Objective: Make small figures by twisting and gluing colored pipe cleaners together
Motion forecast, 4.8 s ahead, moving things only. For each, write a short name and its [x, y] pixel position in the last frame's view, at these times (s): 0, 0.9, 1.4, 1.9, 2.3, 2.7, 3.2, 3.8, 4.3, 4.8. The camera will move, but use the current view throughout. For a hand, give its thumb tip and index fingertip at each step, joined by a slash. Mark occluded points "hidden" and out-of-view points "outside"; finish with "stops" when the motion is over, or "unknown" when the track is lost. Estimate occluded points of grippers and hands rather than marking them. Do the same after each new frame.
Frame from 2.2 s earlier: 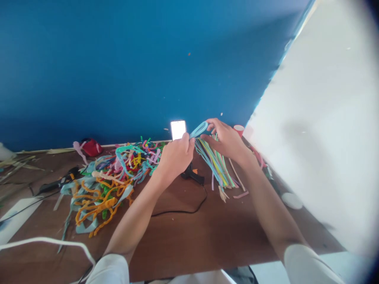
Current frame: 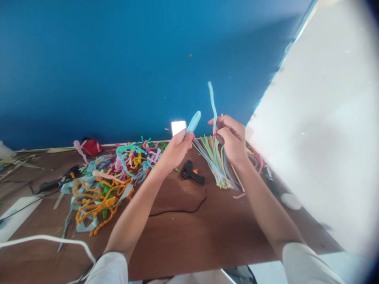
looped light blue pipe cleaner figure: [190, 129] [191, 128] [191, 129] [195, 130] [204, 157] [196, 134] [207, 154] [198, 137] [205, 143] [198, 144]
light blue pipe cleaner: [214, 112] [220, 114] [202, 132] [201, 137] [203, 149] [199, 139] [205, 148] [200, 141] [205, 146] [201, 143]
left hand: [195, 133]/[193, 142] [189, 131]/[195, 137] [193, 130]/[193, 140] [195, 127]/[193, 146] [207, 155]/[200, 168] [196, 134]/[193, 147] [207, 154]/[194, 166] [199, 137]/[195, 149] [205, 143]/[196, 159] [197, 147]/[187, 153]
right hand: [218, 130]/[209, 125] [228, 118]/[217, 114] [203, 131]/[202, 138] [201, 135]/[200, 139] [200, 144]/[207, 147] [203, 139]/[199, 144] [203, 147]/[207, 148] [201, 145]/[203, 149] [205, 149]/[207, 150] [203, 144]/[205, 150]

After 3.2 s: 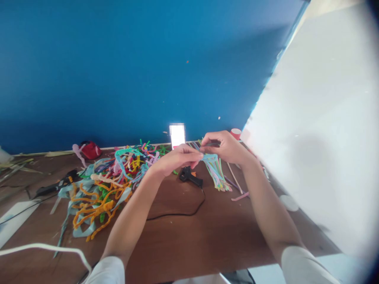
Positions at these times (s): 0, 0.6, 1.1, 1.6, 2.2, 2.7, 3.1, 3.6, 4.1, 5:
looped light blue pipe cleaner figure: [204, 157] [195, 140] [201, 146] [195, 147] [198, 138] [201, 157] [198, 140] [203, 157] [197, 147] [202, 158]
light blue pipe cleaner: [202, 151] [197, 144] [201, 149] [198, 146] [198, 144] [201, 149] [200, 148] [203, 151] [201, 145] [201, 152]
left hand: [204, 157]/[192, 169] [196, 140]/[193, 152] [201, 146]/[193, 162] [195, 150]/[184, 156] [196, 139]/[191, 156] [198, 161]/[191, 168] [197, 141]/[194, 153] [202, 158]/[188, 164] [195, 150]/[187, 157] [202, 159]/[191, 166]

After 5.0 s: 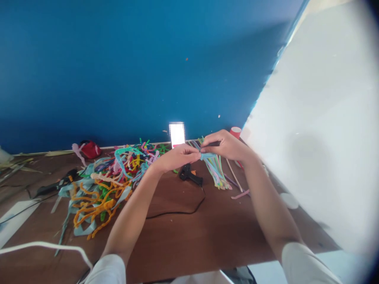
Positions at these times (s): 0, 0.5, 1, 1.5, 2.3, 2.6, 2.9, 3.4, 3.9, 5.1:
looped light blue pipe cleaner figure: [202, 156] [199, 144] [196, 137] [193, 146] [199, 154] [194, 143] [199, 144] [195, 144] [199, 142] [201, 155]
light blue pipe cleaner: [201, 151] [202, 142] [197, 142] [196, 143] [199, 147] [196, 147] [199, 147] [199, 142] [199, 144] [200, 148]
left hand: [202, 157]/[191, 165] [197, 145]/[197, 149] [193, 138]/[190, 146] [193, 147]/[191, 154] [199, 153]/[194, 160] [193, 142]/[191, 150] [200, 142]/[195, 151] [194, 146]/[192, 153] [198, 139]/[191, 149] [201, 155]/[194, 162]
right hand: [201, 151]/[204, 154] [204, 140]/[205, 146] [199, 143]/[202, 151] [198, 142]/[201, 149] [201, 144]/[202, 148] [199, 148]/[201, 156] [199, 151]/[201, 157] [202, 143]/[200, 148] [200, 146]/[201, 150] [201, 146]/[202, 148]

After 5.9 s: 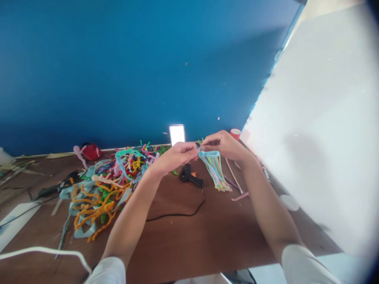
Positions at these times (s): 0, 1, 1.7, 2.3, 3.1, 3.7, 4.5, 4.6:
looped light blue pipe cleaner figure: [202, 154] [194, 145] [196, 151] [201, 146] [188, 143] [195, 138] [204, 138] [205, 134]
light blue pipe cleaner: [200, 150] [197, 147] [198, 148] [200, 147] [196, 143] [194, 140] hidden hidden
left hand: [202, 150]/[195, 160] [191, 146]/[190, 155] [194, 153]/[187, 162] [197, 145]/[192, 158] [186, 145]/[188, 154] [192, 140]/[186, 154] [199, 140]/[198, 149] [198, 137]/[196, 142]
right hand: [201, 149]/[202, 152] [197, 147]/[204, 155] [199, 147]/[203, 152] [200, 150]/[204, 151] [192, 144]/[190, 148] [192, 143]/[193, 142] [202, 143]/[199, 142] [203, 138]/[201, 138]

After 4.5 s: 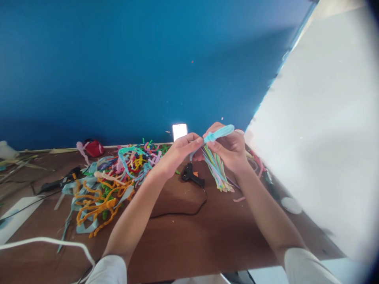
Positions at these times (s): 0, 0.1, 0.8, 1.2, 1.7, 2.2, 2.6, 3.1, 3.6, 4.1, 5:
looped light blue pipe cleaner figure: [211, 137] [212, 133] [202, 133] [202, 137] [207, 143] [187, 129] [185, 132] [179, 132] [181, 127] [183, 129] [177, 133]
light blue pipe cleaner: hidden hidden hidden hidden hidden hidden hidden [201, 139] [207, 143] [208, 149] [210, 159]
light blue pipe cleaner: hidden hidden hidden hidden hidden hidden hidden [200, 145] [203, 163] [203, 163] [212, 161]
left hand: [205, 139]/[204, 148] [204, 137]/[202, 141] [194, 140]/[198, 141] [194, 143]/[195, 149] [206, 149]/[203, 157] [196, 131]/[191, 134] [194, 135]/[193, 127] [187, 134]/[186, 128] [185, 125]/[190, 132] [188, 126]/[191, 135] [183, 128]/[180, 134]
right hand: [209, 142]/[206, 142] [210, 137]/[208, 137] [197, 140]/[200, 141] [200, 141]/[200, 144] [204, 151]/[209, 150] [203, 157]/[205, 155] [205, 159]/[206, 155] [208, 151]/[207, 152] [212, 147]/[210, 150] [204, 160]/[205, 156] [209, 158]/[209, 158]

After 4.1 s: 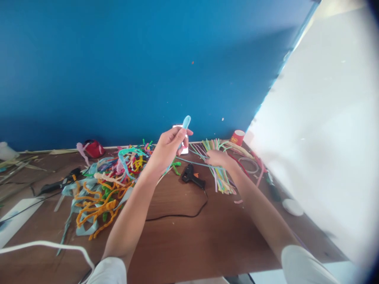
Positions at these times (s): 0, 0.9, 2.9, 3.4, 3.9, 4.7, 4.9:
looped light blue pipe cleaner figure: [184, 131] [178, 135] [181, 134] [183, 135] [183, 135] [188, 139] [186, 155]
light blue pipe cleaner: [209, 151] [211, 162] [213, 165] stops
light blue pipe cleaner: [204, 164] [213, 162] [218, 169] stops
left hand: [189, 128]/[192, 137] [183, 130]/[181, 136] [188, 131]/[190, 133] [191, 133]/[191, 135] [190, 133]/[191, 137] [192, 140]/[191, 148] [194, 159]/[189, 158]
right hand: [205, 161]/[205, 157] [210, 159]/[210, 159] [244, 150]/[250, 151] unknown

